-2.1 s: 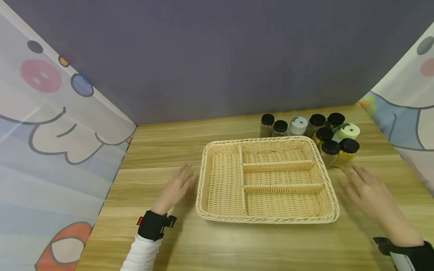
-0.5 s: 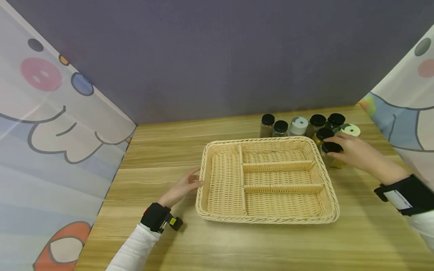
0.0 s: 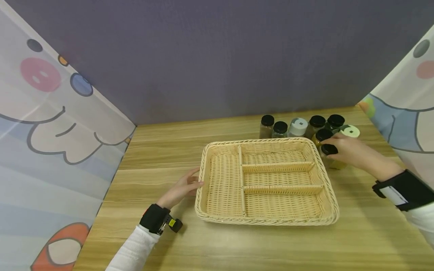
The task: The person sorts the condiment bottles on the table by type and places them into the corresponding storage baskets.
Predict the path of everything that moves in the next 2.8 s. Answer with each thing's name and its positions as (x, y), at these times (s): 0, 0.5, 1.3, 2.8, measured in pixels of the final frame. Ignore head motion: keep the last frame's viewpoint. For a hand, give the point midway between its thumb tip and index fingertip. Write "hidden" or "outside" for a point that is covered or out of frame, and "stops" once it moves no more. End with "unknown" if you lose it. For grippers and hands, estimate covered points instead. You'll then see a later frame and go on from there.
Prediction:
black-lidded jar of brown powder: (329, 154) (327, 155) (329, 150) (306, 141)
right hand: (330, 152) (327, 154) (332, 148) (308, 137)

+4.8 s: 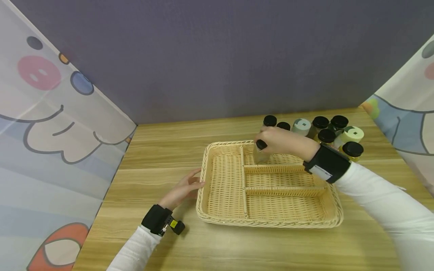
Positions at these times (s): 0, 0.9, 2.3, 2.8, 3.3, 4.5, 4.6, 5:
black-lidded jar of brown powder: (261, 151) (253, 154) stops
right hand: (259, 149) (250, 154) (246, 157) (246, 159) (246, 159) (253, 146) (255, 145) (271, 139)

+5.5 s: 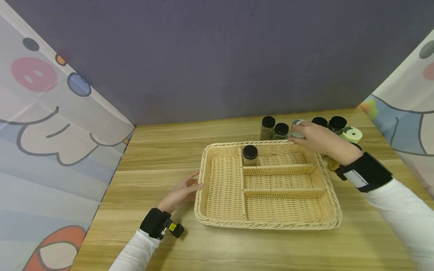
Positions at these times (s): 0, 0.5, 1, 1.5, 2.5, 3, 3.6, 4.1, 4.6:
black-lidded jar of yellow powder: (337, 164) (337, 164) (337, 164) (337, 164) (345, 156) stops
right hand: (292, 138) (311, 139) (326, 142) (336, 144) (349, 148) (348, 151) stops

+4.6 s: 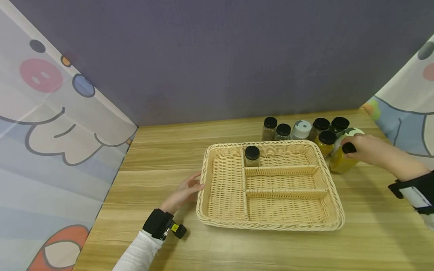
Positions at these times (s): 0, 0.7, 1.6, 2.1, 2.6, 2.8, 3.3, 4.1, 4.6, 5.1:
black-lidded jar of yellow powder: (344, 158) (345, 153) (337, 151) (321, 155) (303, 156) (297, 160) (280, 166) (262, 173) (256, 177) (254, 179)
right hand: (350, 152) (349, 147) (340, 144) (323, 148) (305, 152) (298, 155) (281, 163) (261, 170) (254, 175) (250, 177)

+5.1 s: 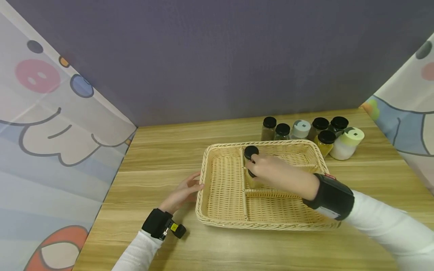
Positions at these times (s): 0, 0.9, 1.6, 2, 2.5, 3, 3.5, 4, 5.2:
right hand: (250, 177) (248, 181) (248, 181) (248, 181) (248, 179) (260, 164) (285, 156) (303, 151) (324, 138)

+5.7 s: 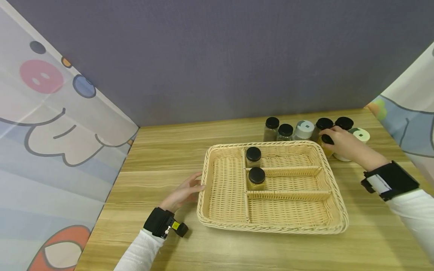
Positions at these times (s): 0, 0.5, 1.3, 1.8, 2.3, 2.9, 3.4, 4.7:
black-lidded jar of yellow powder: (328, 145) (327, 144) (328, 145) (329, 145) (331, 142) (336, 136) (330, 140) (308, 153)
right hand: (325, 140) (326, 140) (328, 142) (328, 141) (332, 136) (339, 130) (333, 132) (311, 152)

